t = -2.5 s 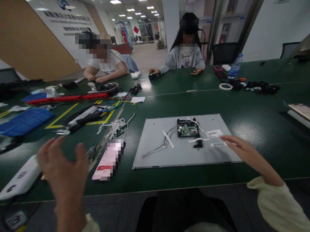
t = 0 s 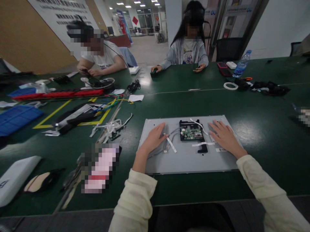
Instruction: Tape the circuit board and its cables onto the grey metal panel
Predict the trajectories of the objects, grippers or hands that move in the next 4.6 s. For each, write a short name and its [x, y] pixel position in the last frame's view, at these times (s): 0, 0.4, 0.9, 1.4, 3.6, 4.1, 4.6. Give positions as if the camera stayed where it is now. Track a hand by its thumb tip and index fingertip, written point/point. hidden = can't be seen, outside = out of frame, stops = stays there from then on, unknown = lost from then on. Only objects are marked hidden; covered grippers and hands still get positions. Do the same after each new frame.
grey metal panel: [189, 144] [189, 144] [189, 144] [196, 143] hidden [240, 129] [240, 129]
circuit board in black holder with cables: [191, 132] [191, 132] [191, 132] [197, 130] hidden hidden [248, 114]
white tape strip: [170, 143] [170, 143] [170, 143] [175, 139] [237, 112] hidden hidden
left hand: [167, 135]/[167, 124] [164, 134]/[166, 124] [160, 132]/[164, 122] [160, 129]/[162, 120] [166, 135]/[170, 127] stops
right hand: [212, 133]/[210, 124] [211, 133]/[209, 125] [199, 170]/[189, 150] [201, 170]/[193, 149] unknown

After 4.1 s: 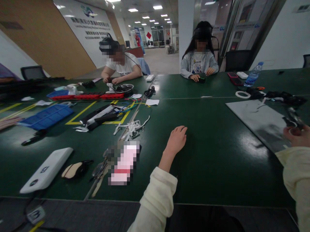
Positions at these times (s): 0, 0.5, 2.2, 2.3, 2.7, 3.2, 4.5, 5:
circuit board in black holder with cables: hidden [264, 120] [195, 141] stops
white tape strip: hidden hidden hidden [253, 115] [204, 120] [183, 151] [176, 144] [176, 144]
left hand: [185, 135]/[188, 128] [186, 135]/[189, 128] [195, 138]/[192, 130] [195, 138]/[192, 130] [195, 138]/[192, 129] [194, 138]/[192, 131] [194, 151]/[191, 128] [194, 149]/[191, 126]

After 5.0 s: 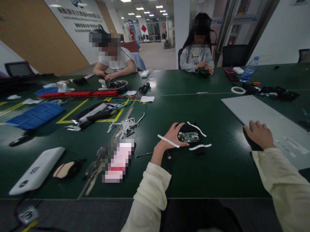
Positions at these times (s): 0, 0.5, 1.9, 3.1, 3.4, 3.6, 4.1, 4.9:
grey metal panel: [267, 124] hidden [205, 141] stops
circuit board in black holder with cables: [188, 136] [189, 132] [200, 127] [200, 133] [200, 133] [200, 133] [203, 132] [204, 133]
white tape strip: [169, 141] [167, 140] [177, 136] [143, 173] [149, 162] [171, 148] [186, 136] [186, 138]
white tape strip: [197, 128] [198, 122] [208, 118] [207, 126] [207, 126] [207, 126] [207, 126] [210, 126]
white tape strip: [200, 146] [203, 142] [216, 137] [216, 144] stops
left hand: [188, 146]/[185, 123] [189, 142]/[183, 119] [200, 138]/[193, 116] [161, 154]/[159, 147] [164, 145]/[163, 143] [186, 139]/[184, 127] [204, 140]/[199, 122] [205, 142]/[200, 122]

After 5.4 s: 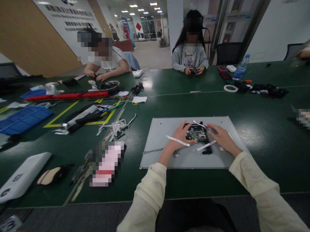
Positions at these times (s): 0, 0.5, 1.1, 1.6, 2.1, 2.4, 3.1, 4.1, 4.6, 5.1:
white tape strip: [178, 140] [182, 139] [191, 137] [192, 137] [192, 137] [192, 137] [192, 137] [191, 134] [196, 139] [189, 147]
left hand: [196, 143]/[192, 124] [199, 133]/[197, 122] [198, 128]/[197, 120] [199, 129]/[196, 118] [198, 129]/[195, 117] [198, 129]/[195, 117] [198, 129]/[199, 125] [199, 128]/[199, 124] [205, 133]/[202, 128] [199, 132]/[201, 127]
right hand: [210, 132]/[206, 125] [209, 132]/[208, 125] [209, 131]/[208, 130] [211, 125]/[211, 122] [208, 126]/[206, 125] [209, 125]/[206, 124] [208, 129]/[206, 127] [213, 133]/[212, 128] [215, 133]/[213, 128] [212, 141]/[210, 139]

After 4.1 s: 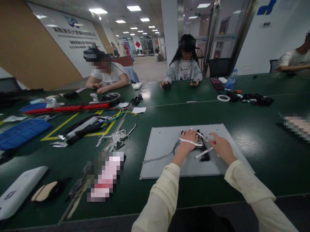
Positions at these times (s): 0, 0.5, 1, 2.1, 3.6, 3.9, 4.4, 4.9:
white tape strip: [190, 142] [195, 147] [188, 154] [191, 164] [192, 167] [192, 168] [192, 174] [202, 163]
left hand: [197, 136]/[197, 132] [203, 141]/[200, 136] [197, 139]/[199, 135] [202, 152]/[202, 155] [196, 155]/[193, 152] [195, 156]/[193, 154] [195, 157]/[194, 155] [186, 158]/[182, 148]
right hand: [210, 140]/[209, 135] [213, 140]/[210, 135] [210, 148]/[208, 146] [211, 148]/[210, 144] [218, 149]/[219, 146] [207, 171]/[202, 157] [207, 181]/[201, 178] [212, 173]/[210, 166]

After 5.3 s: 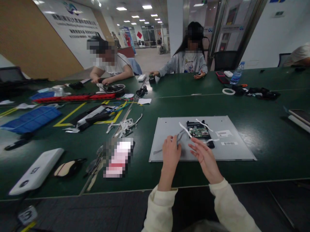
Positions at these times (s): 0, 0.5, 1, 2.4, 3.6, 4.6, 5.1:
grey metal panel: [198, 138] [198, 138] [198, 138] [198, 138] [198, 138] [196, 137] [200, 132]
white tape strip: [186, 130] [180, 137] [180, 134] [181, 137] [180, 134] [180, 134] [181, 125]
white tape strip: [211, 140] [211, 140] [211, 140] [211, 140] [211, 140] [211, 140] [209, 135]
left hand: [178, 145]/[177, 137] [176, 145]/[179, 134] [181, 143]/[183, 135] [182, 139]/[181, 130] [177, 127]/[177, 121] [172, 124]/[175, 121] [168, 122]/[170, 119]
right hand: [196, 145]/[193, 140] [187, 148]/[185, 144] [188, 148]/[184, 145] [196, 162]/[189, 158] [170, 161]/[166, 156] [173, 162]/[167, 156] [175, 149]/[171, 137]

